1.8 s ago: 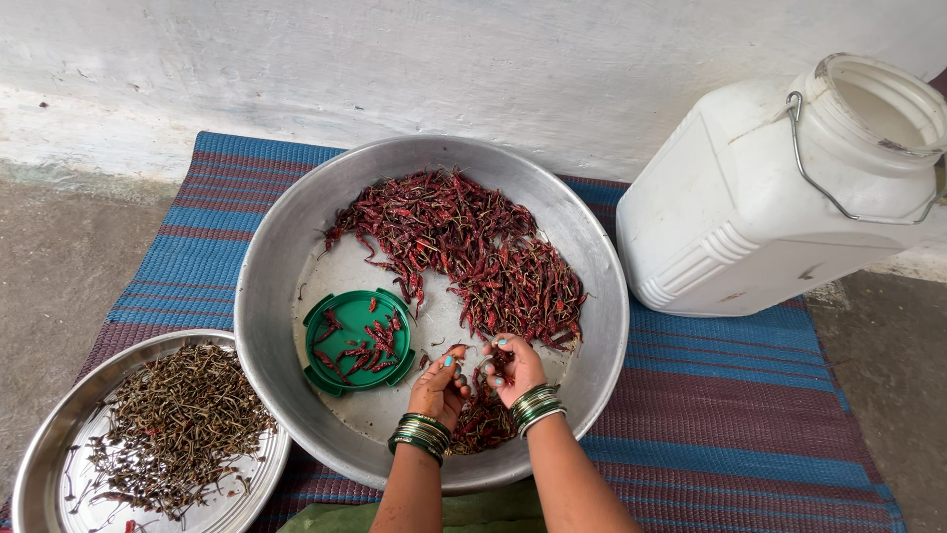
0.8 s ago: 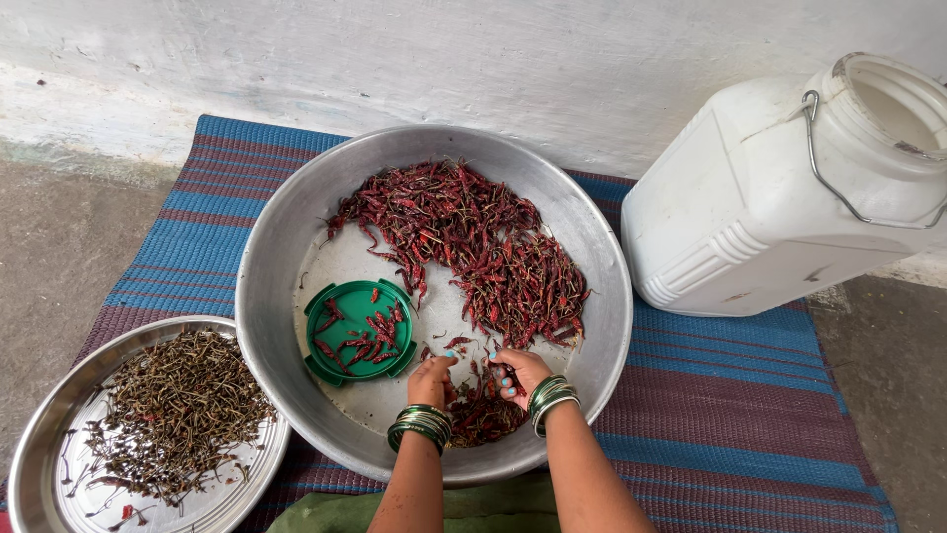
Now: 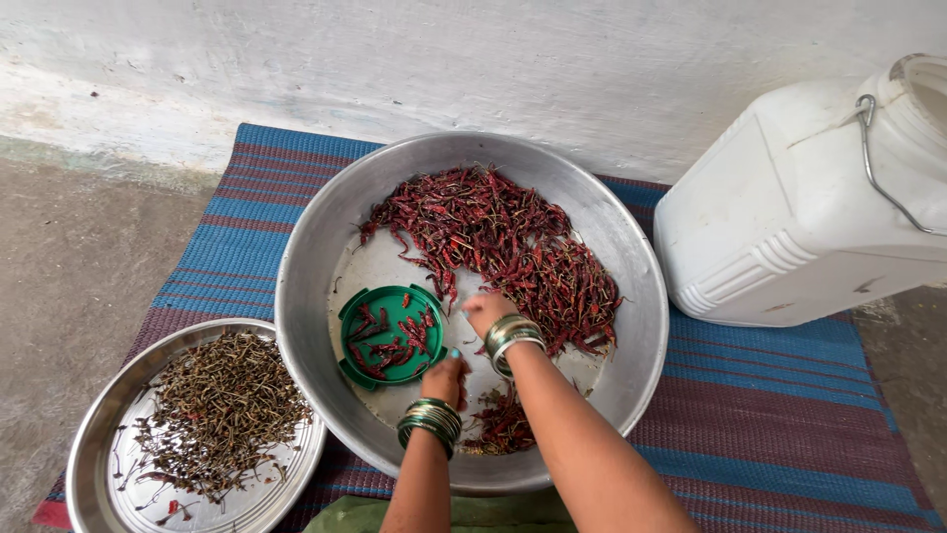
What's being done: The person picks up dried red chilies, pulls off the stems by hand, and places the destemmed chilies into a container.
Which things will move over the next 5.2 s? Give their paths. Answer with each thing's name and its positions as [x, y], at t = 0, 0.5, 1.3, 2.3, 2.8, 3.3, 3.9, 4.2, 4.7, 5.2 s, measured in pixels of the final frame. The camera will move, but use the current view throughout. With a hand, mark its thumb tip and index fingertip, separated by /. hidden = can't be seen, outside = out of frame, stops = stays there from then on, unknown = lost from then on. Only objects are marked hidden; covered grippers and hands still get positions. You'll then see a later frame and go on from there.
dried red chili: hidden hidden [487, 375] [501, 383] [513, 363] [518, 361] [498, 367] [496, 365] [503, 360] hidden
left hand: [456, 353]/[462, 369] [190, 391]/[154, 416] [475, 368]/[477, 376] [492, 374]/[492, 384] [486, 372]/[499, 372] [491, 369]/[493, 368] [484, 360]/[483, 367] [482, 364]/[485, 368] [461, 348]/[465, 350] [227, 361]/[215, 347]
right hand: [467, 313]/[462, 308] [476, 377]/[472, 371] [487, 379]/[484, 371] [510, 379]/[501, 375] [519, 349]/[515, 342] [526, 345]/[523, 341] [499, 363]/[493, 356] [494, 363]/[500, 367] [503, 338]/[503, 340] [442, 403]/[440, 393]

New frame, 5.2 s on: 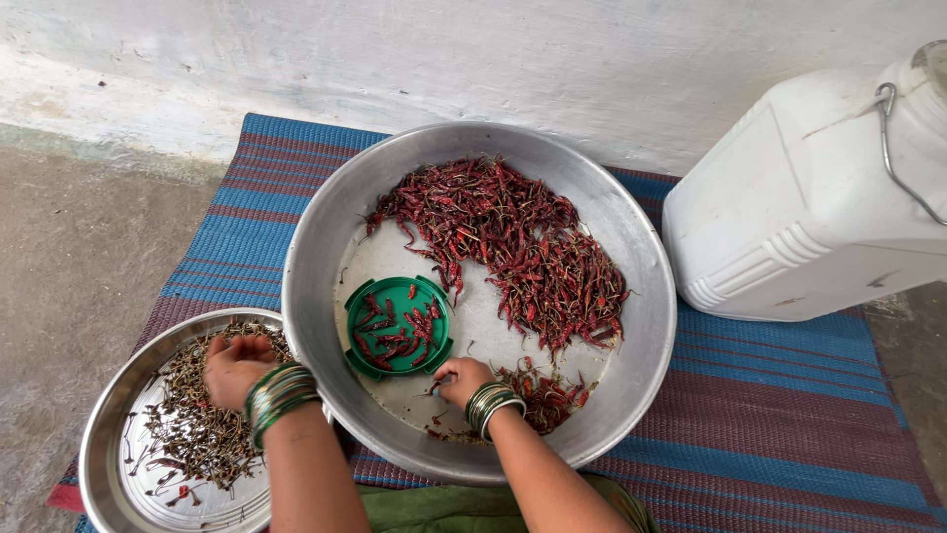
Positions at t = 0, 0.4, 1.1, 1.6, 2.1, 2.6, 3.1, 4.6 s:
dried red chili: [435, 386] [444, 370] [466, 337] [439, 311] hidden hidden hidden hidden
left hand: [228, 349]/[216, 335] [369, 312]/[365, 295] [458, 336]/[456, 345] [312, 303]/[313, 304] [471, 377]/[457, 358] [480, 352]/[485, 339] [463, 361]/[466, 352] [493, 362]/[489, 358]
right hand: [442, 393]/[441, 382] [444, 376]/[441, 370] [465, 340]/[461, 333] [446, 308]/[439, 299] [520, 413]/[545, 358] [525, 354]/[517, 336] [539, 369]/[536, 361] [504, 374]/[497, 354]

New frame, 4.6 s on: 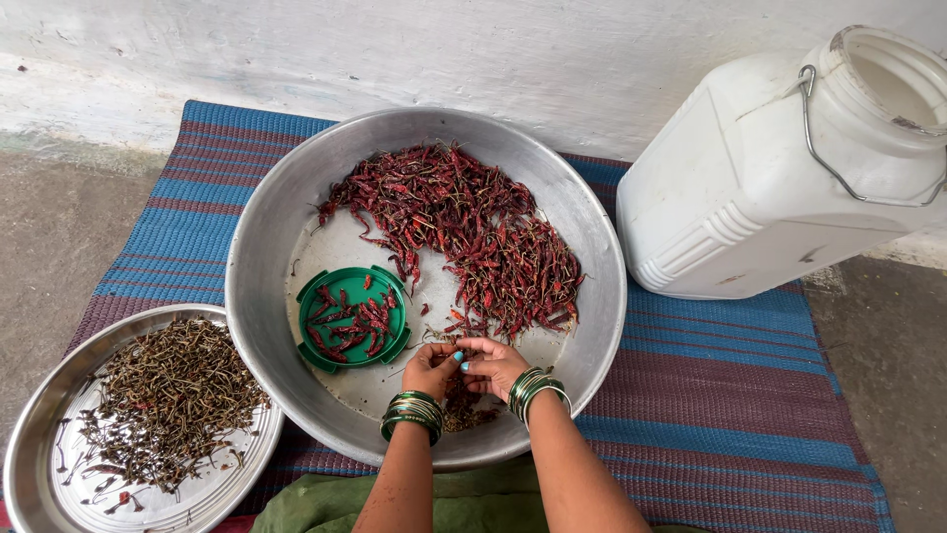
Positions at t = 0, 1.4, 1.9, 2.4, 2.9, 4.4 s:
dried red chili: hidden hidden [463, 320] [465, 325] [464, 321] [461, 343]
left hand: [457, 355]/[453, 351] [389, 312]/[389, 321] [136, 405]/[158, 402] [394, 304]/[398, 288] [462, 340]/[457, 343] [454, 353]/[452, 353]
right hand: [468, 366]/[461, 347] [448, 373]/[449, 345] [471, 332]/[472, 324] [474, 335]/[472, 329] [480, 325]/[478, 326] [473, 348]/[468, 345]

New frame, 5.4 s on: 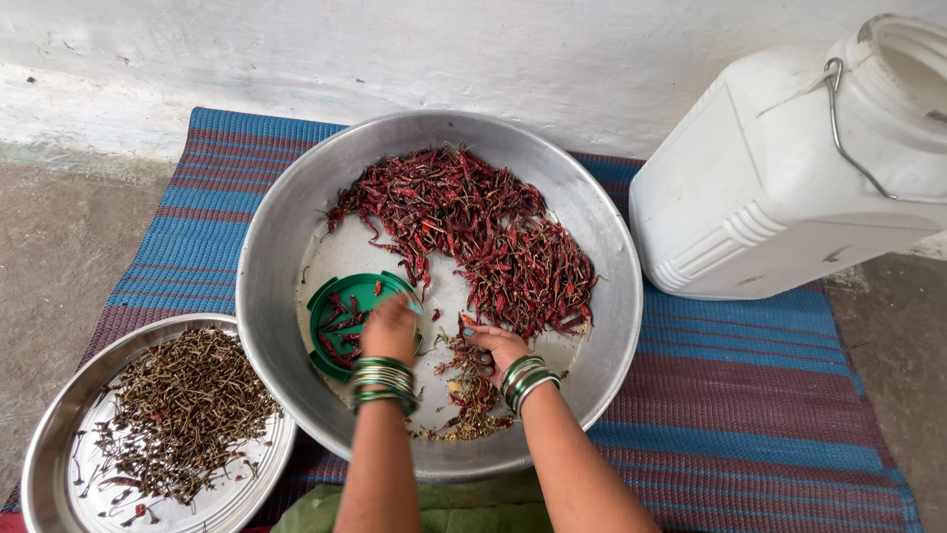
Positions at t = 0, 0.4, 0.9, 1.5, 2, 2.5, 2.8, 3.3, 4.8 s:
left hand: [409, 311]/[409, 298] [465, 340]/[459, 339] [455, 331]/[455, 329] [189, 397]/[161, 403] [447, 337]/[442, 333] [464, 336]/[468, 340] [466, 330]/[472, 331] [443, 314]/[451, 317] [459, 363]/[457, 354]
right hand: [472, 338]/[468, 329] [473, 333]/[472, 329] [470, 321]/[466, 326] [447, 377]/[453, 374] [466, 345]/[461, 342] [479, 329]/[474, 323] [479, 321]/[470, 321] [471, 309]/[467, 305] [499, 363]/[503, 356]

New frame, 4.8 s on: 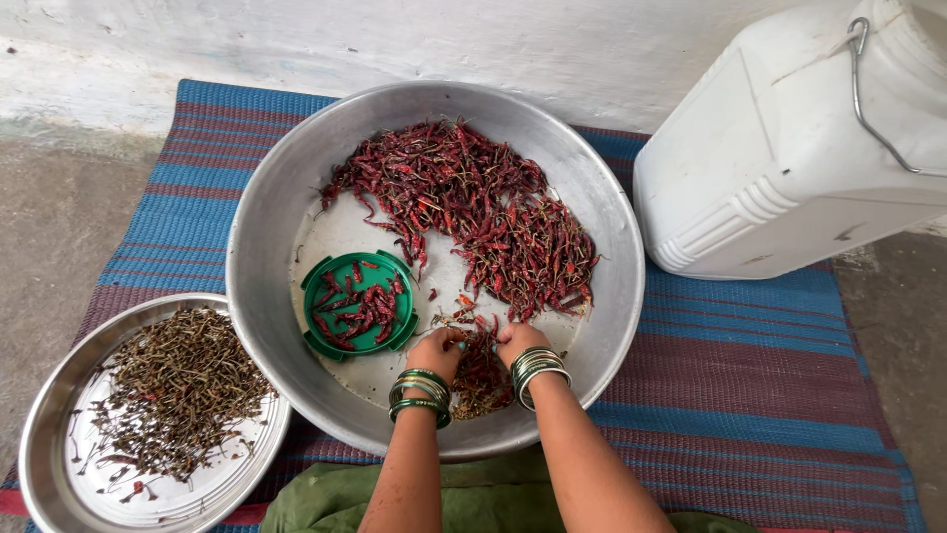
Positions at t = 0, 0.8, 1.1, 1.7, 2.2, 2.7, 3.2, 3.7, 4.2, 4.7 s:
handful of dried red chilies: hidden hidden hidden hidden hidden [476, 341] [501, 351] [502, 344] [504, 338] [494, 344]
left hand: [458, 348]/[456, 339] [472, 346]/[467, 344] [481, 363]/[487, 356] [424, 328]/[437, 334] [426, 327]/[431, 331] [463, 338]/[463, 338] [476, 351]/[479, 348] [434, 323]/[439, 334] [461, 341]/[464, 338] [480, 350]/[480, 351]
right hand: [498, 348]/[502, 341] [480, 335]/[482, 329] [502, 340]/[497, 335] [505, 324]/[510, 335] [465, 332]/[467, 327] [469, 330]/[467, 327] [496, 336]/[494, 340] [494, 370]/[504, 366] [495, 322]/[495, 322] [485, 329]/[485, 328]

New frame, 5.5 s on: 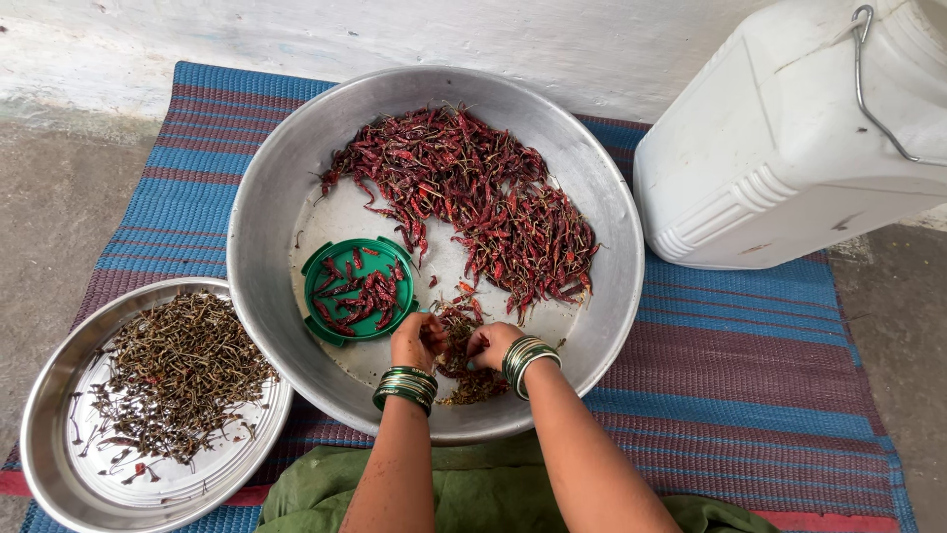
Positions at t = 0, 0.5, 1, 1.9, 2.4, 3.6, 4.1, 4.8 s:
handful of dried red chilies: [476, 346] [476, 325] [493, 320] [473, 331] [480, 330] [406, 277] [371, 285] [371, 285]
left hand: [425, 312]/[434, 318] [461, 329]/[461, 334] [406, 313]/[410, 324] [437, 319]/[442, 319] [463, 325]/[463, 323] [193, 313]/[174, 301] [256, 282]/[202, 286] [440, 342]/[444, 314]
right hand: [474, 367]/[473, 355] [472, 328]/[469, 325] [491, 304]/[486, 304] [469, 324]/[468, 328] [473, 317]/[469, 318] [412, 252]/[402, 257] [473, 349]/[462, 316] [510, 327]/[505, 319]

